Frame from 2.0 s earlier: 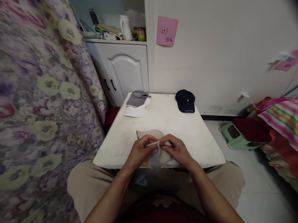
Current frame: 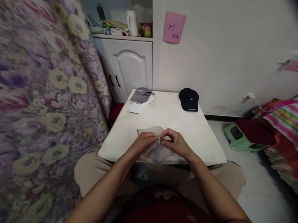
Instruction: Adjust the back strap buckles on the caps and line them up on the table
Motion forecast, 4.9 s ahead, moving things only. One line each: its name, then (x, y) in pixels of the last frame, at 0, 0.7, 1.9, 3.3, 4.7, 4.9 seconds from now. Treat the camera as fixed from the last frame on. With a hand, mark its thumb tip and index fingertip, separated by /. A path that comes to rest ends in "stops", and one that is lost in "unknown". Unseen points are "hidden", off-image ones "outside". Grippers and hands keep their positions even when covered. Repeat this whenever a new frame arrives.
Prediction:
right hand: (162, 143)/(162, 138) (162, 141)/(164, 137) (161, 140)/(164, 137) (160, 141)/(160, 138) (169, 141)/(170, 139) (170, 139)/(170, 138)

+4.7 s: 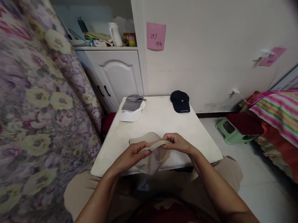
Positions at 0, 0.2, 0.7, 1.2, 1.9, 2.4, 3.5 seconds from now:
beige baseball cap: (150, 155) (151, 155) (156, 158) (158, 176) (159, 182) (163, 173) (153, 166)
left hand: (150, 151)/(152, 153) (148, 148)/(149, 151) (141, 137)/(145, 136) (145, 143)/(146, 138) (146, 146)/(146, 145) (147, 143)/(150, 141) (138, 136)/(140, 139)
right hand: (164, 148)/(165, 146) (164, 147)/(164, 145) (162, 125)/(164, 129) (177, 147)/(168, 141) (176, 155)/(168, 149) (175, 143)/(164, 143) (172, 154)/(165, 153)

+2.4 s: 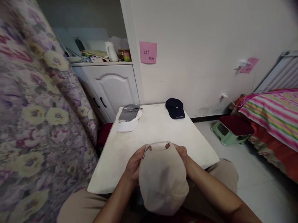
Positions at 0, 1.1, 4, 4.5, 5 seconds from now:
beige baseball cap: (163, 180) (154, 174) (150, 165) (148, 164) (152, 152)
left hand: (146, 152)/(149, 150) (138, 145)/(140, 149) unknown
right hand: (173, 149)/(163, 150) (171, 160)/(165, 160) (171, 170)/(163, 166) (168, 167)/(161, 165) (170, 165)/(163, 158)

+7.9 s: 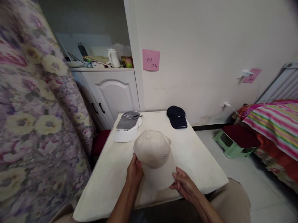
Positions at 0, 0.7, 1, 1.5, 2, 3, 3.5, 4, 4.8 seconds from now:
beige baseball cap: (155, 157) (156, 114) (156, 116) (156, 118) stops
grey baseball cap with white lettering: (129, 120) (129, 120) (129, 120) (129, 120) (129, 120) (129, 120) hidden hidden (134, 113)
right hand: (172, 173)/(168, 168) (164, 121)/(162, 121) unknown

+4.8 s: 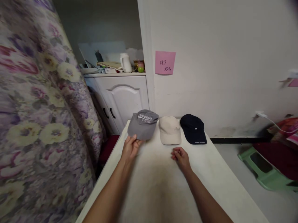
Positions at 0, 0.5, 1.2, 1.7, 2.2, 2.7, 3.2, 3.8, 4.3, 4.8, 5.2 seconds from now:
grey baseball cap with white lettering: (143, 125) (170, 191) outside outside hidden outside outside outside outside outside outside
left hand: (138, 135)/(136, 130) (159, 219)/(159, 198) outside outside/(171, 212) outside outside outside outside outside outside outside

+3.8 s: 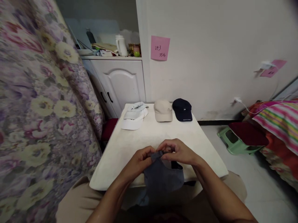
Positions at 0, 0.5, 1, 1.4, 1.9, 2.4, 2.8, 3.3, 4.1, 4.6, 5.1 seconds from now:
grey baseball cap with white lettering: (163, 173) (164, 173) (160, 177) (163, 172) (158, 171) (156, 171) (157, 169) (157, 173) (161, 171) (160, 172) (162, 173)
left hand: (158, 158)/(156, 160) (156, 161)/(157, 160) (151, 158)/(151, 155) (152, 161)/(154, 162) (146, 155)/(149, 158) (143, 153)/(146, 157) (143, 151)/(146, 157) (151, 158)/(151, 159) (152, 158)/(151, 160) (147, 156)/(148, 155) (152, 158)/(150, 160)
right hand: (162, 159)/(158, 152) (164, 162)/(160, 156) (164, 167)/(164, 161) (163, 158)/(162, 153) (160, 155)/(157, 151) (161, 152)/(158, 148) (164, 149)/(162, 145) (163, 150)/(160, 150) (162, 159)/(157, 150) (156, 158)/(154, 153) (155, 161)/(152, 155)

